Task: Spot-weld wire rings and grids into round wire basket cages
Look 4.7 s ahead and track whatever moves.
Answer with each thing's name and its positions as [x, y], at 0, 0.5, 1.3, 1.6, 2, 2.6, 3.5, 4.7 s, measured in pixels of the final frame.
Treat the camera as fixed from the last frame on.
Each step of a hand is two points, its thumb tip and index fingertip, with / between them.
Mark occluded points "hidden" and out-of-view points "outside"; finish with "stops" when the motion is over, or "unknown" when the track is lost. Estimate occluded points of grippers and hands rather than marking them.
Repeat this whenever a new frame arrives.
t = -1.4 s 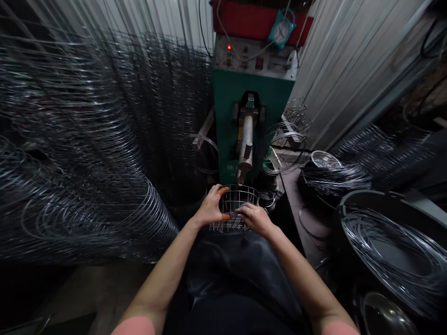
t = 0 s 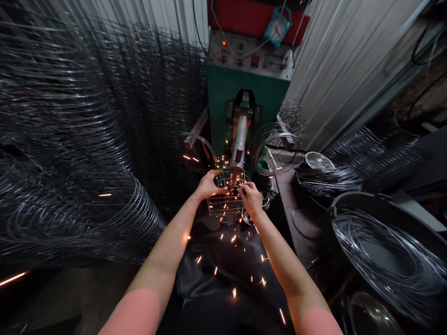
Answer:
round wire basket cage: [229, 195] [228, 197] [230, 206] [229, 208] [229, 208] [227, 207] [224, 219] [228, 258]
left hand: [228, 192]/[223, 173] [227, 192]/[222, 173] [226, 206]/[224, 181] [226, 210]/[223, 184] [223, 195]/[221, 178] [229, 179]/[221, 183] [201, 212]/[208, 215] [115, 198]/[129, 196]
right hand: [238, 190]/[238, 187] [239, 189]/[237, 186] [247, 189]/[247, 184] [244, 187]/[242, 184] [242, 183]/[240, 181] [239, 180]/[239, 184] [237, 195]/[239, 196] [240, 249]/[244, 240]

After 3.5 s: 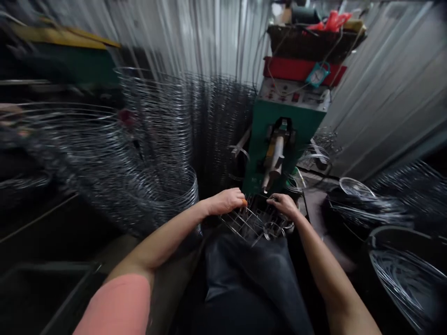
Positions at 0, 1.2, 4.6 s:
round wire basket cage: [254, 220] [260, 245] [251, 262]
left hand: [241, 205]/[245, 209] [187, 183]/[192, 184] [211, 216]/[212, 211]
right hand: [268, 200]/[269, 203] [275, 233]/[275, 233] [307, 230]/[307, 232]

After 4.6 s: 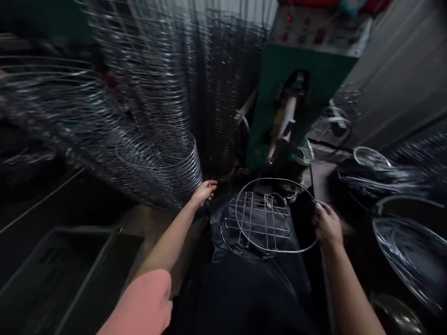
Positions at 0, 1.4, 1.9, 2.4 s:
wire ring with crossbars: [277, 215] [254, 228] [252, 228] [249, 230]
left hand: [217, 186]/[218, 181] [230, 210]/[229, 204] [226, 213]/[228, 209] unknown
right hand: [315, 200]/[313, 201] [288, 230]/[286, 224] [287, 234]/[284, 226] [284, 239]/[284, 227]

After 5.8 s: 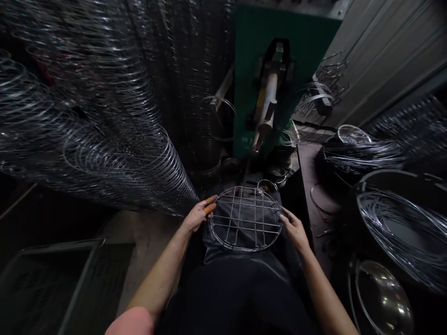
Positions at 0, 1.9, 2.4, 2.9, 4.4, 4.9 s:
wire ring with crossbars: hidden hidden hidden [176, 172] [246, 216] [247, 216]
right hand: [280, 213]/[278, 206] [274, 224]/[275, 213] [270, 223]/[270, 217] [283, 219]/[279, 217] [282, 210]/[277, 202] [283, 211]/[278, 204]

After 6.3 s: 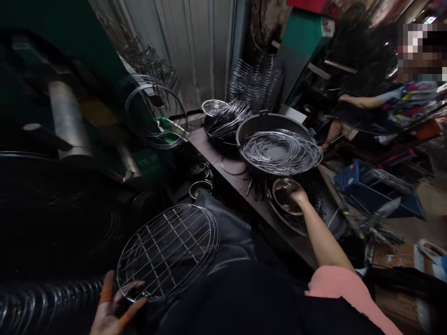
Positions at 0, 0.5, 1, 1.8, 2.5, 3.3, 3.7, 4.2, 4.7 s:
round wire basket cage: [169, 252] [170, 254] [171, 251] [169, 247] [167, 261] outside outside [120, 223] [130, 208]
wire ring with crossbars: [169, 250] [170, 252] [171, 250] [168, 245] [166, 259] hidden hidden hidden hidden
left hand: [144, 290]/[113, 272] [145, 294]/[114, 275] [147, 289]/[116, 270] [124, 236]/[118, 215] [163, 230]/[174, 213] outside/[142, 269] outside/[123, 258] [143, 229]/[109, 196] [149, 216]/[123, 187]

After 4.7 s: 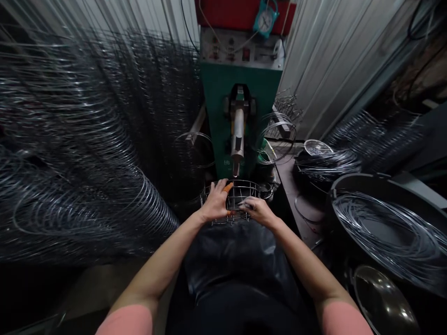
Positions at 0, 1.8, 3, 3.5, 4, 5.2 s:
round wire basket cage: [231, 200] [227, 184] [227, 180] [225, 194] [235, 207] [233, 192]
left hand: [234, 213]/[234, 184] [230, 184]/[226, 162] [217, 198]/[206, 168] [217, 203]/[204, 181] [232, 218]/[232, 195] [230, 200]/[231, 178]
right hand: [239, 209]/[236, 206] [242, 177]/[240, 177] [267, 230]/[266, 229] [256, 232]/[253, 225] [245, 214]/[237, 210] [239, 196]/[234, 193]

